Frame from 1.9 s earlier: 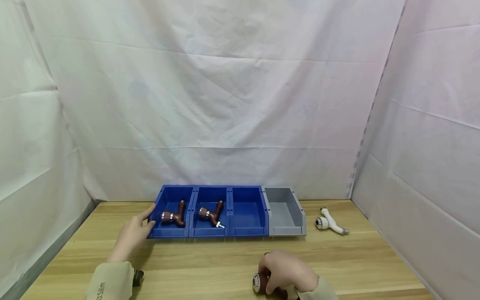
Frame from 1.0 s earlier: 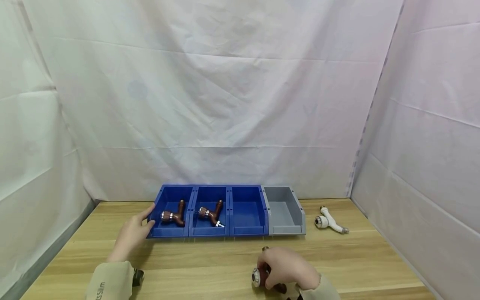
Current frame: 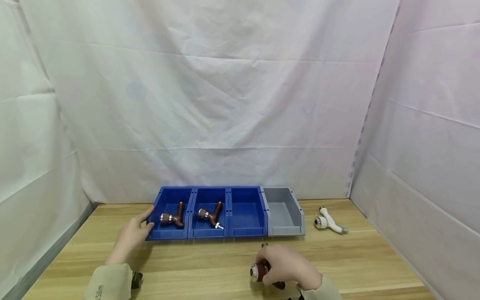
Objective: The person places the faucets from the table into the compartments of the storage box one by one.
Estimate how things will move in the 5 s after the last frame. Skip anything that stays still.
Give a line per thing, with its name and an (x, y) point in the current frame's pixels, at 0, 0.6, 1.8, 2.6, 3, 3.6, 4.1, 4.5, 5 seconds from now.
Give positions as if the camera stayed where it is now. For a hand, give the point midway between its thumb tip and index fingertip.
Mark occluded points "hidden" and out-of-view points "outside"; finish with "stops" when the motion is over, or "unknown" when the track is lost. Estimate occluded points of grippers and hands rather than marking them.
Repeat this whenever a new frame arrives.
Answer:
brown faucet: (263, 272) (262, 270) (261, 263) (261, 260) (261, 259) (261, 257) stops
right hand: (262, 278) (261, 277) (259, 269) (258, 265) (258, 264) (259, 263) (259, 262) stops

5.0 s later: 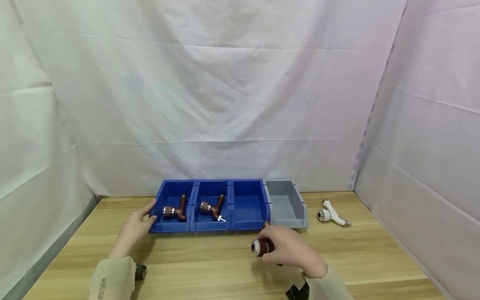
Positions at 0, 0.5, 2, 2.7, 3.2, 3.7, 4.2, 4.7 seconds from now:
brown faucet: (263, 247) (262, 245) (259, 234) (259, 229) (257, 224) (256, 218) (255, 215) (255, 213)
right hand: (261, 252) (260, 250) (256, 238) (256, 232) (253, 228) (253, 223) (251, 219) (252, 217)

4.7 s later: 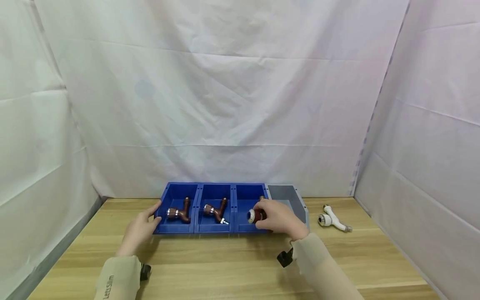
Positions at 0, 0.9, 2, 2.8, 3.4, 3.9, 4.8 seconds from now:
brown faucet: (258, 216) (258, 211) (257, 207) (255, 206) (252, 207) (250, 207) (249, 209)
right hand: (255, 219) (255, 215) (253, 211) (252, 211) (249, 212) (248, 213) (245, 214)

